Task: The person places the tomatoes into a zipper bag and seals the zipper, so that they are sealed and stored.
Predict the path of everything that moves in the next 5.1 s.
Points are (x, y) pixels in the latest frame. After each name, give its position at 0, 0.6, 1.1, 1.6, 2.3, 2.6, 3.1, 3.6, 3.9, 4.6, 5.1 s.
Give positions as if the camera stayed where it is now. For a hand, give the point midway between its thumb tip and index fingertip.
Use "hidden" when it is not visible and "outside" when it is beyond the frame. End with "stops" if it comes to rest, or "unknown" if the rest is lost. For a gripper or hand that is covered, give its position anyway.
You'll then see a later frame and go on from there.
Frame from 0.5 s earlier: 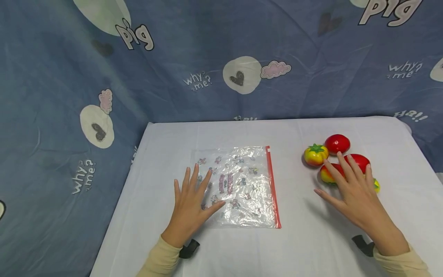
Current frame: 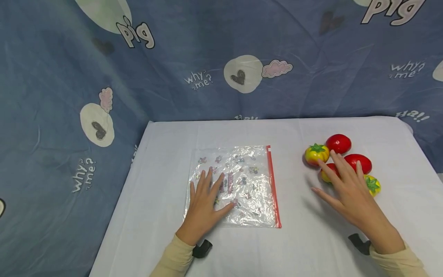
left hand: (222, 188) (237, 192) (238, 194) (239, 195) (237, 192) stops
right hand: (310, 179) (303, 178) (299, 179) (296, 179) (290, 178) (286, 176) (274, 168) (267, 162) (264, 160) (261, 160) (260, 161)

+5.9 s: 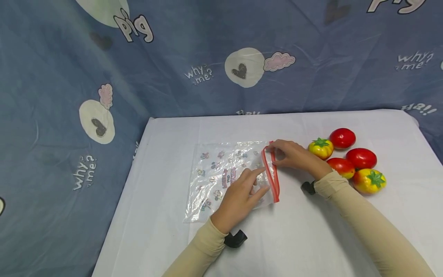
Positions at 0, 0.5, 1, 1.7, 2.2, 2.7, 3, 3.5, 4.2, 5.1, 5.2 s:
left hand: (260, 178) (277, 185) (271, 187) (263, 195) (258, 189) (255, 187) stops
right hand: (262, 157) (263, 157) (263, 157) (263, 158) (263, 158) (262, 159) (262, 160) (263, 161) (268, 160) (313, 145) (314, 145)

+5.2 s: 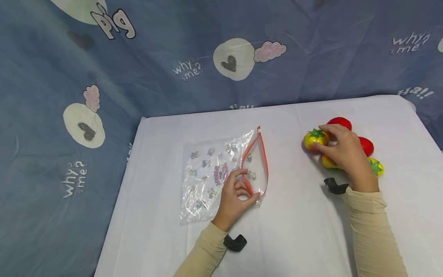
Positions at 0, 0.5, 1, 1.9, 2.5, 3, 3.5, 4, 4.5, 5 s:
small yellow tomato with green stem: (316, 141) (315, 140) (308, 139) (292, 138) (275, 144) (267, 149) (263, 153) (258, 158) stops
right hand: (309, 137) (309, 139) (303, 139) (289, 139) (274, 146) (265, 150) (260, 155) (255, 158) stops

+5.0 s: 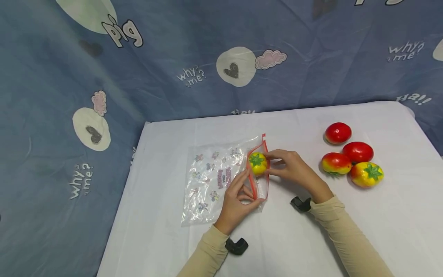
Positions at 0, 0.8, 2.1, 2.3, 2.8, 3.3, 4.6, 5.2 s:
clear zipper bag with red seal: (226, 179) (225, 181) (223, 182) (223, 182) (220, 177) (219, 172) (216, 169) (216, 168)
small yellow tomato with green stem: (258, 164) (250, 163) (237, 164) (238, 164) (236, 162) (233, 155) stops
left hand: (251, 183) (250, 183) (250, 183) (251, 183) (247, 179) (245, 174) (241, 171) (240, 169)
right hand: (258, 164) (248, 164) (239, 163) (239, 164) (239, 167) (242, 165) (329, 157) (369, 167)

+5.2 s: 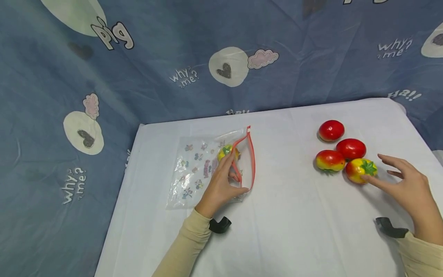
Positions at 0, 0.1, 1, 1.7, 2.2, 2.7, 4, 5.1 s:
yellow-red tomato with green stem: (361, 171) (361, 171) (360, 171) (359, 159) (351, 154) (349, 153) (322, 152) (290, 155)
right hand: (363, 164) (362, 165) (356, 169) (358, 157) (350, 153) (348, 152) (321, 152) (289, 154)

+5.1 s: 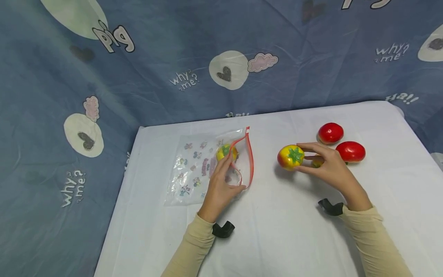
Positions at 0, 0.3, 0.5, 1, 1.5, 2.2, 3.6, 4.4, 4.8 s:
yellow-red tomato with green stem: (291, 157) (282, 157) (274, 158) (261, 157) (252, 159) (247, 162) (243, 165) (235, 171) (233, 173)
right hand: (288, 157) (280, 157) (271, 157) (257, 157) (248, 159) (242, 162) (244, 164) (235, 169) (233, 170)

